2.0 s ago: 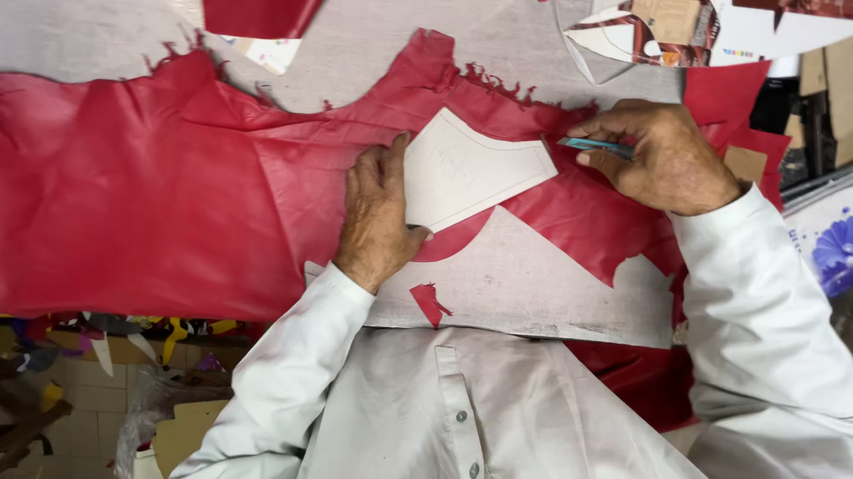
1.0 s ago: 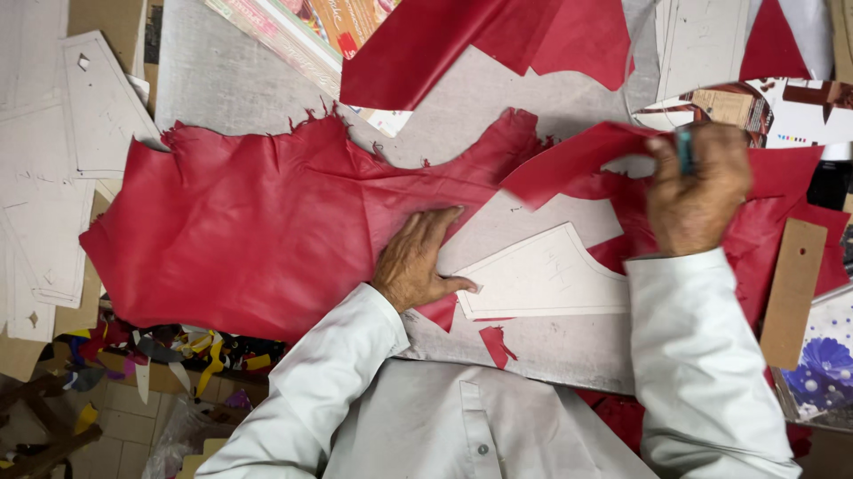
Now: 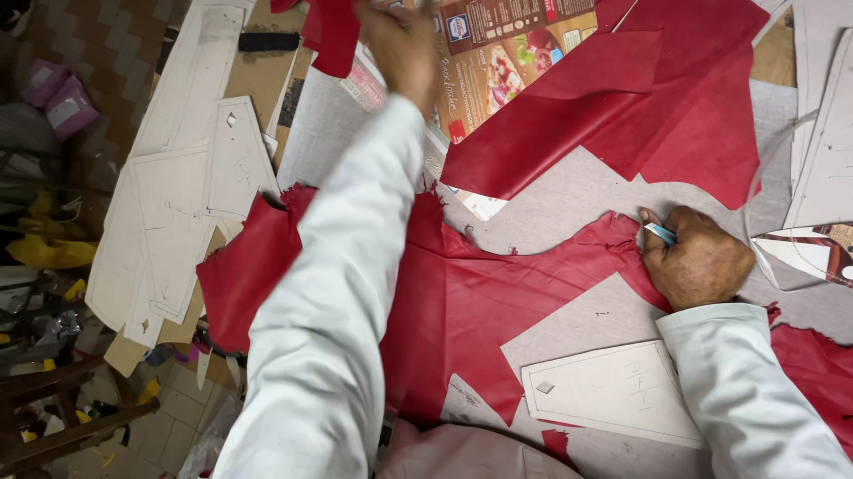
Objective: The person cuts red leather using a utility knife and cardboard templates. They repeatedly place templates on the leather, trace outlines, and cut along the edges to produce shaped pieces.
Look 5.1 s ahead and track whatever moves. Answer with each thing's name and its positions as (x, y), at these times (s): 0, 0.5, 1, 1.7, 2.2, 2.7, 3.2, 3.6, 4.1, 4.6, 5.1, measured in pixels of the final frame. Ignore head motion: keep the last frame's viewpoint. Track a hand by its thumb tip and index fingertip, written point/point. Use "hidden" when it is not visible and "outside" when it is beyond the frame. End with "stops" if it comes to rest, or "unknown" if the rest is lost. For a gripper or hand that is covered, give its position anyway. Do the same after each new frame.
teal utility knife: (661, 234) (654, 231) (647, 231) outside outside (828, 463) outside (828, 388) (722, 400) outside outside
white cardboard template: (616, 390) (631, 413) (276, 191) hidden hidden hidden hidden (278, 194) stops
ragged red leather offcut: (813, 373) (813, 373) (813, 373) (813, 373) (796, 439) (751, 413) (807, 311) (713, 317) (659, 344) (656, 347) (689, 376)
left hand: outside (555, 435)/(573, 382) (239, 237)/(228, 224) (591, 372)/(612, 339) (702, 429)/(700, 387) (681, 417)/(685, 376) (748, 228)/(738, 225) (639, 258)/(630, 256) (595, 290)/(574, 282) outside/(712, 373) (608, 379)/(606, 298)
right hand: (643, 203)/(671, 229) (642, 215)/(663, 231) (631, 213)/(652, 229) (615, 470)/(633, 459) (743, 451)/(797, 456) (748, 430)/(831, 444) (852, 329)/outside (765, 356)/(801, 350) (694, 376)/(720, 396) outside outside

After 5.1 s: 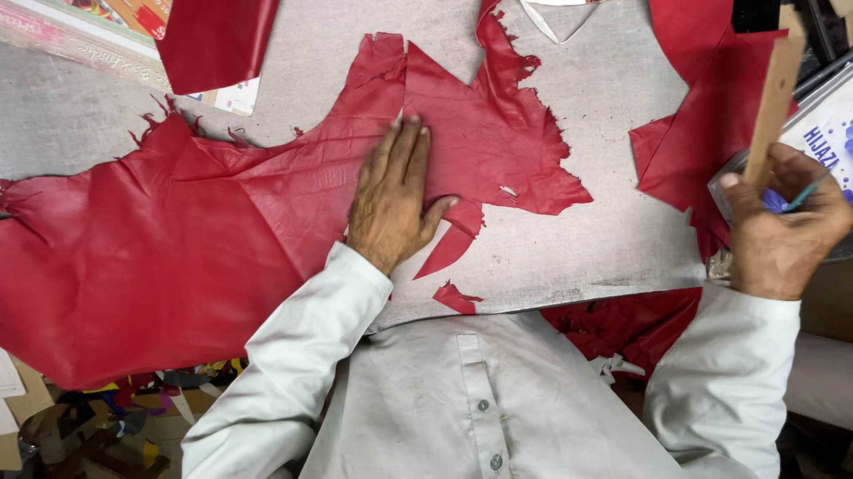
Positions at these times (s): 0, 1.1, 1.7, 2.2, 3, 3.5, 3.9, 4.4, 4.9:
teal utility knife: (804, 196) (555, 211) (554, 204) (542, 146) (620, 135) (568, 151) (550, 259) (547, 241) (544, 222)
ragged red leather offcut: (493, 146) (482, 102) stops
brown rectangular cardboard template: (772, 113) (483, 162) (481, 156) (477, 158) (482, 159) (512, 159) (495, 158) (503, 157) (505, 156)
left hand: (461, 200)/(416, 121) (403, 193)/(409, 171) (401, 188)/(409, 168) (441, 205)/(451, 170) (432, 200)/(448, 175) (471, 165)/(523, 139) (441, 144)/(489, 139) (446, 143)/(477, 135) (447, 184)/(474, 119)
right hand: (716, 182)/(762, 150) (545, 192)/(551, 180) (545, 187)/(552, 178) (540, 158)/(528, 126) (639, 143)/(625, 134) (566, 156)/(572, 134) (557, 270)/(543, 245) (435, 199)/(415, 183) (510, 237)/(529, 186)

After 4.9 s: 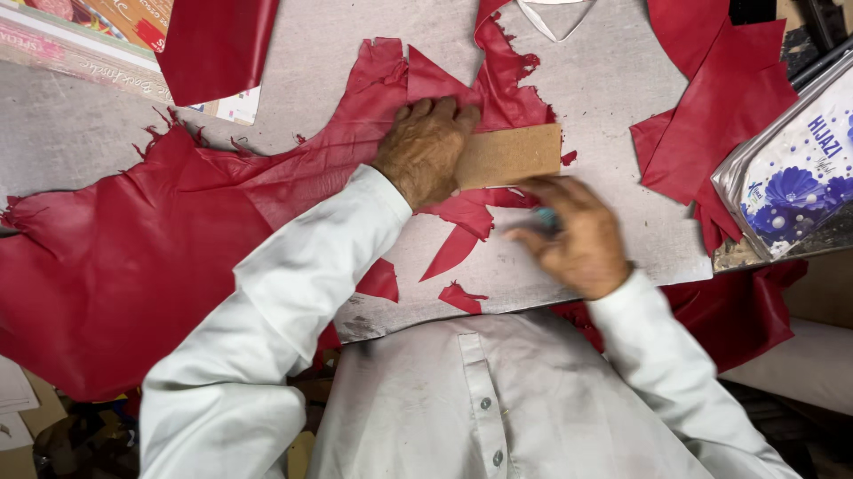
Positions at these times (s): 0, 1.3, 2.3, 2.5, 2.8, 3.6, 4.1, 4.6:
teal utility knife: (544, 220) (593, 347) (628, 99) (612, 257) (418, 92) (754, 100) (520, 127) (534, 205)
large red leather hide: (160, 259) (160, 259) (160, 259) (160, 259) (172, 278) (371, 213) (388, 200) (370, 193)
ragged red leather offcut: (504, 100) (566, 324) hidden hidden hidden hidden hidden hidden
brown rectangular cardboard template: (504, 156) (505, 162) (717, 136) stops
curved red leather sliver: (450, 253) (450, 253) (448, 283) (302, 441) hidden hidden hidden hidden
small triangular red leather scrap: (571, 207) (571, 207) (609, 102) (636, 294) hidden hidden hidden hidden
left hand: (447, 186)/(472, 121) (458, 192)/(472, 161) (427, 309)/(434, 304) (306, 438)/(308, 418) (108, 353)/(76, 353) (265, 170)/(226, 147) (246, 132)/(214, 126) (180, 165)/(149, 175)
right hand: (511, 236)/(528, 185) (594, 363)/(573, 346) (604, 106)/(609, 94) (616, 285)/(598, 268) (389, 122)/(379, 71) (681, 100)/(709, 107) (494, 138)/(526, 124) unknown

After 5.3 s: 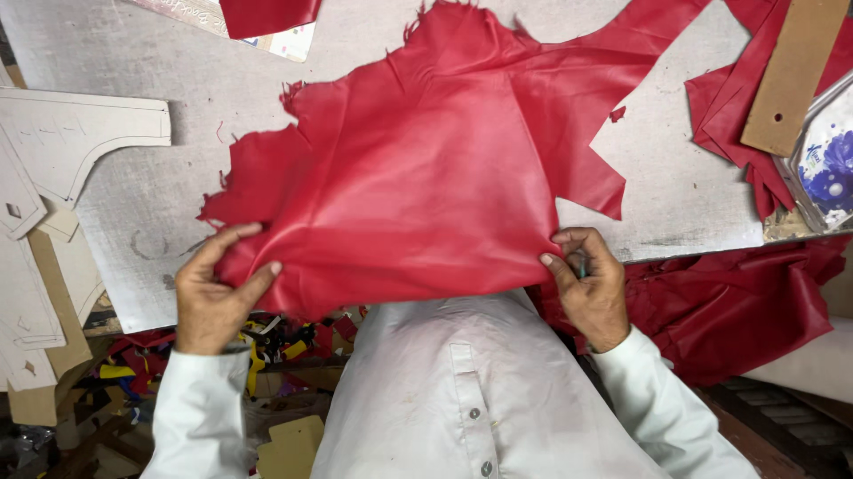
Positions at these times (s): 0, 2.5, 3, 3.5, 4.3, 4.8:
teal utility knife: (582, 263) hidden hidden outside stops
large red leather hide: (420, 186) (453, 179) (418, 185) (424, 180) stops
left hand: (280, 269)/(260, 229) (409, 77)/(389, 74) unknown
right hand: (544, 256)/(554, 238) (350, 258)/(368, 180) (427, 229)/(466, 146) (534, 187)/(619, 124) (533, 188)/(606, 127) (533, 190)/(608, 128)

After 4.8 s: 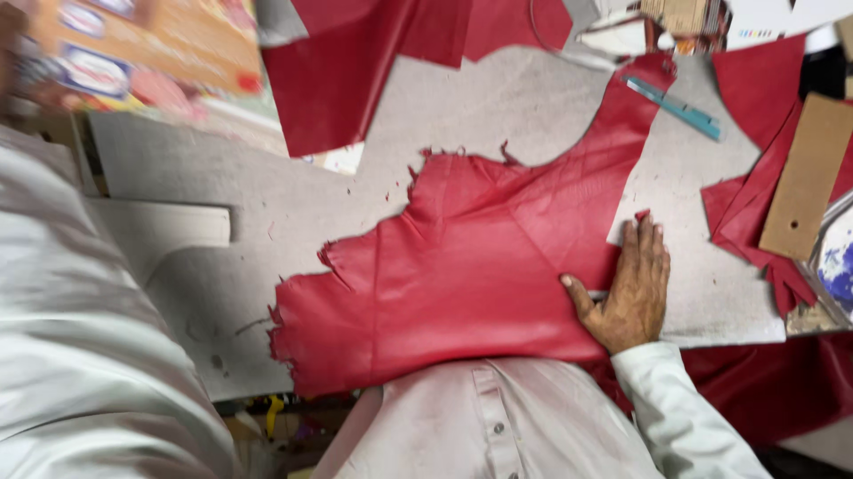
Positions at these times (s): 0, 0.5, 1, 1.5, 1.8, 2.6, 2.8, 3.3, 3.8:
orange pizza-box template: (249, 96) (243, 206) (501, 223) (522, 273) (515, 273) (485, 244) (349, 137) (99, 168) (106, 184)
pale green-and-pink printed template: (327, 157) (327, 157) (327, 157) (327, 157) (327, 157) (327, 157) (327, 157) (327, 157) (242, 61)
right hand: (562, 278)/(634, 225) (585, 280)/(650, 239) (615, 275)/(617, 259) (622, 320)/(622, 291) (607, 304)/(600, 286) (613, 292)/(606, 273) (608, 294)/(604, 275) (371, 242)/(361, 186) (280, 150)/(285, 51)

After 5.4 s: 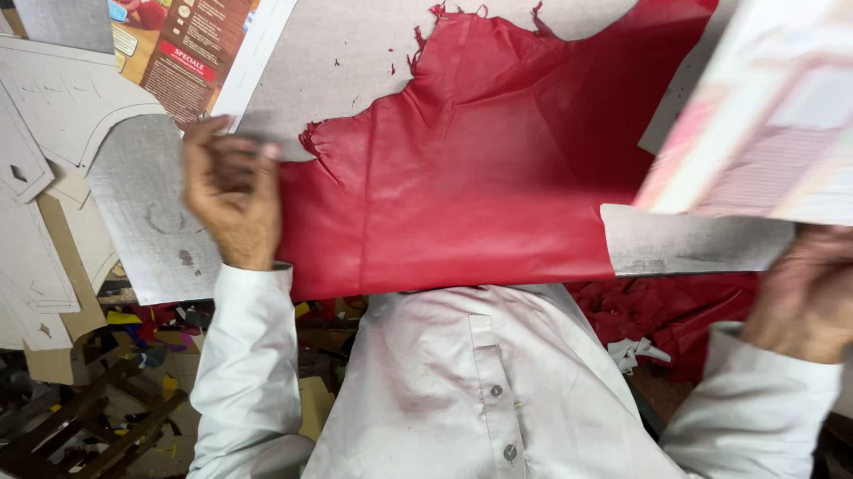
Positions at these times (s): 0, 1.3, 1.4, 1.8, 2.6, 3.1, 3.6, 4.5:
large red leather hide: (467, 180) (467, 180) (467, 180) (467, 180) (467, 180) (458, 96) (462, 98) (507, 87)
pale green-and-pink printed template: hidden (485, 180) (485, 181) (488, 182) (453, 182) (435, 164) (435, 163) (473, 183)
left hand: (268, 143)/(227, 121) (343, 184)/(329, 146) (345, 186)/(330, 147) (351, 190)/(338, 149) (343, 191)/(303, 145) (344, 177)/(300, 160) (312, 167)/(306, 170) (391, 267)/(343, 190)

